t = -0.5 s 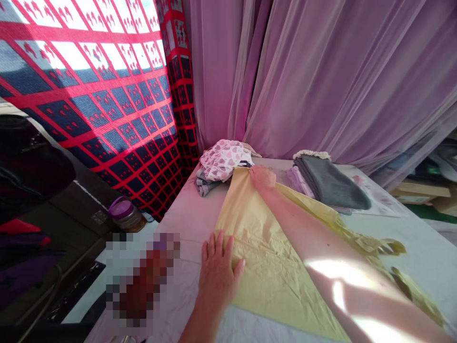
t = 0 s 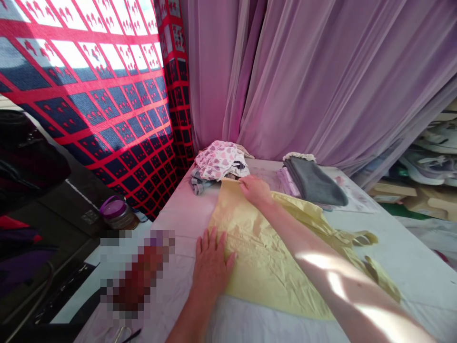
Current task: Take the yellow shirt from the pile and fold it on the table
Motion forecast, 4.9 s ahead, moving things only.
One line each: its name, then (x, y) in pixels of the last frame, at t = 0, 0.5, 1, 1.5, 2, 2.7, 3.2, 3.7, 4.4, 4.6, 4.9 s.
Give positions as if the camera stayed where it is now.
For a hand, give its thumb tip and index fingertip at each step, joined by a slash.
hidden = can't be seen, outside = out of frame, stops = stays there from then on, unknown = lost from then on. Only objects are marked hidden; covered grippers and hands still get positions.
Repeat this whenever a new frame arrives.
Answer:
yellow shirt: (278, 252) (288, 254) (289, 257) (289, 256) (288, 255) (279, 256) (277, 255) (277, 254) (273, 254) (274, 255) (285, 255)
left hand: (232, 252)/(224, 233) (231, 251)/(224, 233) (217, 246)/(218, 239) (209, 244)/(212, 236) (220, 248)/(216, 230) (219, 246)/(219, 232) (218, 245)/(217, 233) (233, 231)/(231, 226) (235, 213)/(227, 202) stops
right hand: (242, 184)/(238, 184) (228, 230)/(224, 228) (236, 236)/(233, 233) (239, 239)/(236, 236) (250, 241)/(242, 235) (324, 255)/(311, 249) (294, 226)/(287, 216) (285, 232)/(286, 220) (285, 234)/(286, 221) (285, 232)/(286, 220) (251, 226)/(251, 213)

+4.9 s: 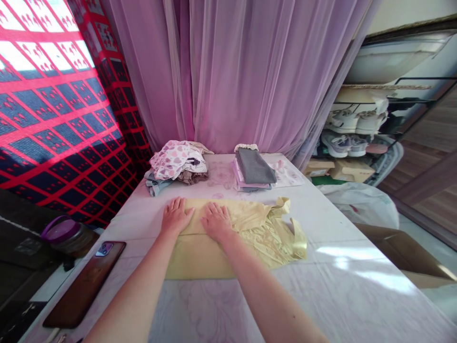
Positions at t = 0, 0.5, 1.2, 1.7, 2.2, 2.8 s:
yellow shirt: (236, 234) (227, 236) (223, 234) stops
left hand: (191, 207)/(185, 199) (191, 207)/(184, 199) (210, 239)/(206, 222) (211, 240)/(206, 223) (214, 240)/(212, 225) (251, 249)/(243, 230)
right hand: (204, 216)/(206, 205) (245, 214)/(250, 204) (245, 216)/(247, 206) (291, 239)/(302, 227) (293, 241)/(292, 240) (291, 232)/(287, 235)

